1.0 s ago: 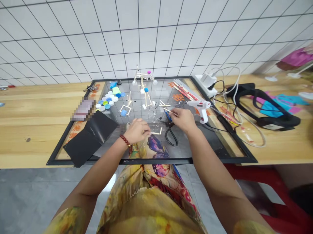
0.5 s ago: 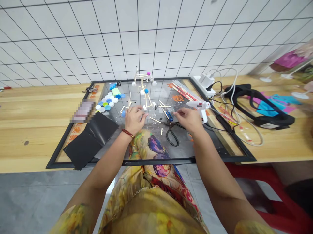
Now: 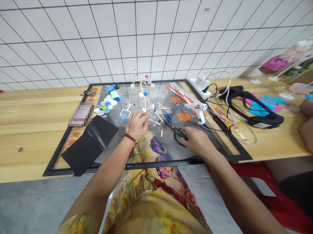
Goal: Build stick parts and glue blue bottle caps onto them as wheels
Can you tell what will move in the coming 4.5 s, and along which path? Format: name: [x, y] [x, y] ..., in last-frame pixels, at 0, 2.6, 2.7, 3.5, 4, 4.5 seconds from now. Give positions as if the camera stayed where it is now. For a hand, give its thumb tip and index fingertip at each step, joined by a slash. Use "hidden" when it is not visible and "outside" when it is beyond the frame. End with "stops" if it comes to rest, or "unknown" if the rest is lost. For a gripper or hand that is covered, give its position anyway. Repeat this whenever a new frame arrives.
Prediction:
black scissors: [177, 133] [183, 127] [181, 127] [178, 122] [177, 121] [178, 118]
left hand: [147, 120]/[149, 119] outside/[98, 228] [75, 224]/[89, 207] [96, 107]/[97, 106] [99, 101]/[96, 99] [122, 99]/[122, 96]
right hand: [183, 137]/[181, 133] [181, 131]/[182, 133] [181, 132]/[182, 133] [182, 129]/[183, 131] stops

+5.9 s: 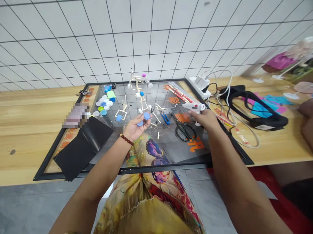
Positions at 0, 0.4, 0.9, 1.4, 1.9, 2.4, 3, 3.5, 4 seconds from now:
white hot glue gun: [189, 111] [182, 112] [174, 119] [173, 118] [174, 118] [171, 121] [168, 123] stops
light blue bottle cap: [140, 124] [138, 123] [138, 124] [139, 124] [134, 120] [138, 121] stops
left hand: [144, 117]/[148, 111] [143, 116]/[143, 111] [147, 117]/[146, 110] [144, 115]/[145, 111] [148, 120]/[142, 114] [149, 121]/[147, 113] [151, 122]/[149, 114] stops

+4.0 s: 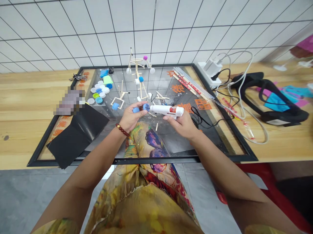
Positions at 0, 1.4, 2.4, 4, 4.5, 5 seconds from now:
white hot glue gun: [168, 111] [169, 111] [167, 111] [185, 106] [202, 97] [202, 98]
light blue bottle cap: [146, 107] [146, 108] [146, 108] [146, 106] [144, 103] [136, 97]
light blue bottle cap: [135, 110] [136, 110] [135, 111] [135, 110] [133, 108] [125, 103]
left hand: [150, 112]/[147, 103] [149, 112]/[147, 104] [150, 114]/[146, 104] [148, 111]/[146, 102] [146, 107]/[142, 99] [136, 100]/[135, 94]
right hand: [163, 117]/[165, 118] [163, 118]/[164, 116] [163, 118]/[163, 116] [177, 111]/[173, 110] [194, 99]/[197, 99] unknown

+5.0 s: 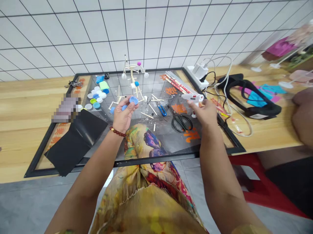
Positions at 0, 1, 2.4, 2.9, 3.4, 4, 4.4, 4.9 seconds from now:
light blue bottle cap: [134, 101] [135, 102] [141, 107] [142, 109] [142, 111] [143, 112] [142, 111] [145, 111]
light blue bottle cap: [124, 107] [125, 109] [131, 111] [132, 113] [132, 114] stops
thin wooden stick: [153, 109] [152, 114] [147, 108] [148, 110] [147, 112] [147, 113] [146, 112] [150, 113]
left hand: [135, 103]/[133, 98] [135, 103]/[134, 98] [144, 111]/[142, 102] [144, 113]/[142, 105] [145, 116]/[142, 107] [145, 117]/[143, 108] [143, 114]/[143, 107] [150, 117]/[148, 108]

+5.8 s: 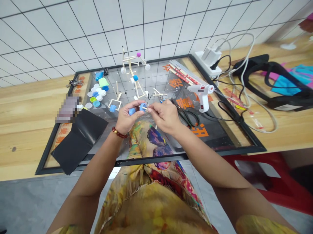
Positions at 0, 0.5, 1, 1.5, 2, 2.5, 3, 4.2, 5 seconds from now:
left hand: [145, 113]/[143, 102] [144, 111]/[143, 102] [150, 116]/[146, 103] [144, 111]/[143, 101] [138, 107]/[142, 101] [141, 110]/[142, 101] [142, 111]/[143, 103] [145, 113]/[143, 103] [148, 112]/[146, 103]

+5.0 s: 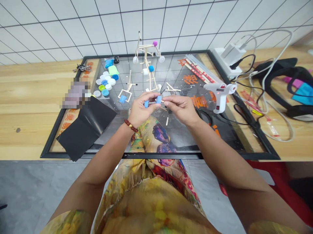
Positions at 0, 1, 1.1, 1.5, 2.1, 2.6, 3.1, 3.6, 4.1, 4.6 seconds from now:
light blue bottle cap: [159, 99] [158, 98] [157, 98] [159, 99] [158, 100] [158, 102] [157, 102] [158, 101] [163, 95] [153, 96]
light blue bottle cap: [146, 104] [146, 102] [145, 102] [146, 104] [147, 103] [146, 104] [146, 105] [146, 104] [152, 116] [170, 130]
left hand: [164, 105]/[162, 96] [161, 103]/[159, 95] [160, 102]/[159, 94] [161, 104]/[160, 95] [159, 104]/[159, 96] [159, 104]/[159, 99] [160, 107]/[158, 99] [161, 105]/[159, 97] [164, 108]/[160, 93] [157, 98]/[157, 99]
right hand: [162, 103]/[159, 102] [163, 103]/[157, 101] [163, 103]/[157, 101] [164, 101]/[158, 103] [165, 106]/[158, 105] [164, 107]/[159, 107] [163, 105]/[158, 109] [161, 103]/[154, 106] [162, 99]/[159, 101] [159, 103]/[159, 97]

